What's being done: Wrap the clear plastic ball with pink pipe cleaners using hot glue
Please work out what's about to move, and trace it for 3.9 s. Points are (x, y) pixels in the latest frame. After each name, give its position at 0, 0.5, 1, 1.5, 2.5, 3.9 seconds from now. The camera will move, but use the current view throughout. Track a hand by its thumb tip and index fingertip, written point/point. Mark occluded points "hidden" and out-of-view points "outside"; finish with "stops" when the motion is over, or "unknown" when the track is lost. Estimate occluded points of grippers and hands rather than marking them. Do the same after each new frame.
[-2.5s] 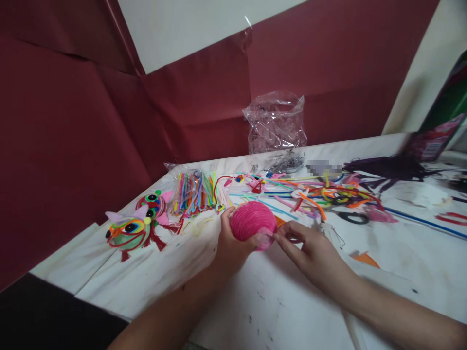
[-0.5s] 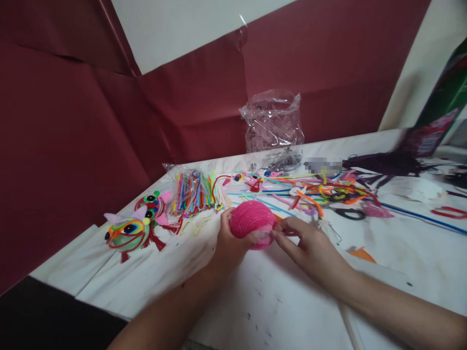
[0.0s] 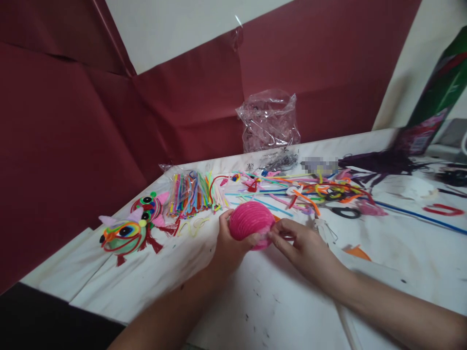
left hand: (262, 233)/(235, 212) (262, 235)/(235, 211) (264, 239)/(237, 211) (268, 243)/(241, 215) (261, 235)/(237, 214) (258, 233)/(233, 213)

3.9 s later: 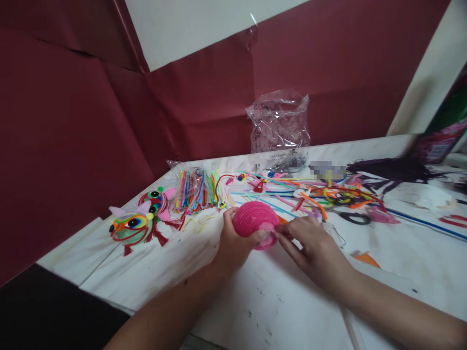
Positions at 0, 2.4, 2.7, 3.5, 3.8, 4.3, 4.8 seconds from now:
pink pipe-cleaner-wrapped ball: (256, 224) (236, 218) (233, 215) (241, 219) stops
white hot glue gun: (355, 263) (338, 253) (344, 254) (295, 252) (306, 253) (302, 258) (301, 257)
left hand: (265, 231)/(239, 211) (234, 213)/(225, 208) (231, 211)/(223, 206) (243, 217)/(229, 207) stops
right hand: (278, 233)/(276, 239) (357, 275)/(346, 266) (372, 280)/(347, 261) (301, 273)/(300, 279) (300, 274)/(305, 280) (299, 274)/(301, 281) (300, 269)/(301, 277)

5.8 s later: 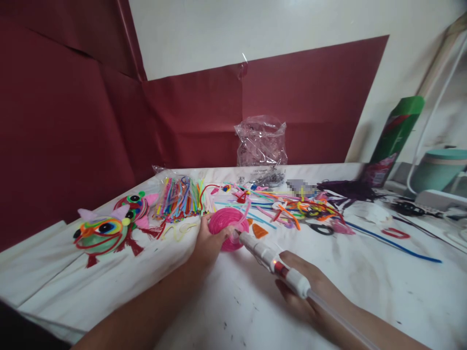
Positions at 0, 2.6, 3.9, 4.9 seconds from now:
right hand: (284, 276)/(283, 286) (277, 285)/(287, 302) unknown

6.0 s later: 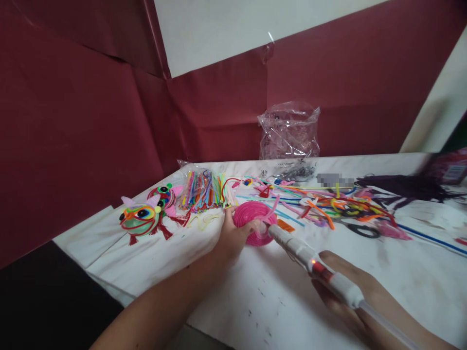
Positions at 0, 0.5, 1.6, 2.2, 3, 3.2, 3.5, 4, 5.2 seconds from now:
white hot glue gun: (314, 264) (307, 268) (311, 270) (351, 258) (360, 266) (363, 268) stops
left hand: (258, 220)/(240, 208) (259, 221)/(241, 209) (256, 218)/(241, 207) (252, 213)/(241, 207) (259, 226)/(243, 210) (263, 226)/(242, 209) (267, 231)/(243, 205) (264, 226)/(247, 207) (271, 230)/(247, 210)
right hand: (317, 283)/(315, 289) (319, 290)/(313, 292) (311, 288)/(315, 291) (370, 275)/(360, 270) (284, 223)/(285, 232) (283, 227)/(280, 234) (281, 234)/(283, 244) (280, 232)/(282, 241) (283, 232)/(287, 244)

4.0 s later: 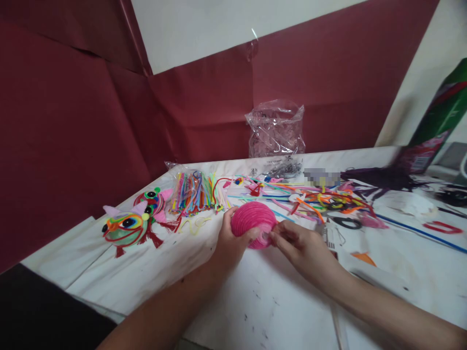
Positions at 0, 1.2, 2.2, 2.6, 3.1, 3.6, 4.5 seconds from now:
left hand: (256, 229)/(238, 209) (263, 232)/(238, 213) (263, 233)/(238, 208) (265, 235)/(240, 211) stops

